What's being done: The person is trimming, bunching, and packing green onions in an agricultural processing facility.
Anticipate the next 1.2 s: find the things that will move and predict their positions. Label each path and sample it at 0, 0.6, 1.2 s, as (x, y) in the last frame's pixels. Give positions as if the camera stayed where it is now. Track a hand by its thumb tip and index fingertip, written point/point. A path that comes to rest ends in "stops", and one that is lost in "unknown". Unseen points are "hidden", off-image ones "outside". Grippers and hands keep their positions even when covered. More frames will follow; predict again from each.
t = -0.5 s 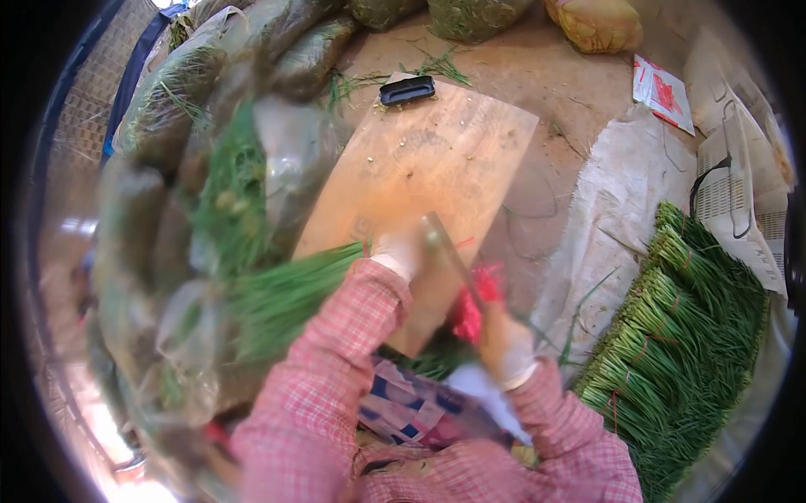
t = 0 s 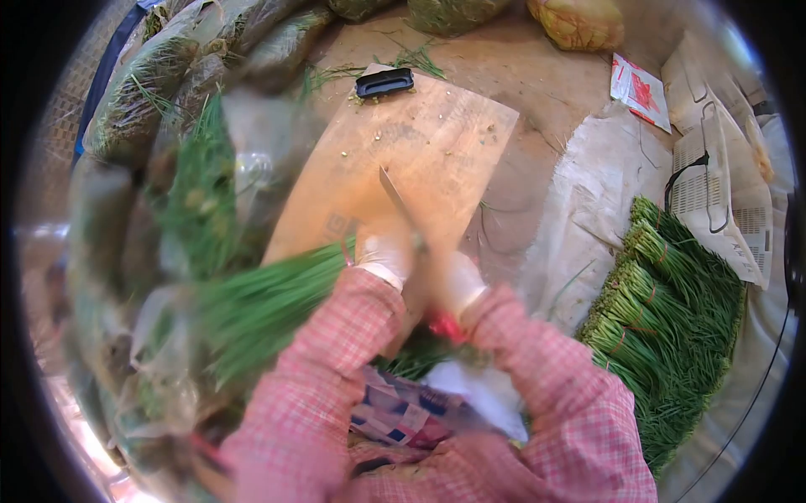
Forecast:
tied bunch of green onions: (290, 292) (309, 296) (609, 257)
left hand: (405, 247)/(396, 237) (407, 300)/(399, 270) (619, 277)/(577, 101)
right hand: (430, 265)/(431, 249) (426, 200)/(429, 199) (573, 373)/(643, 189)

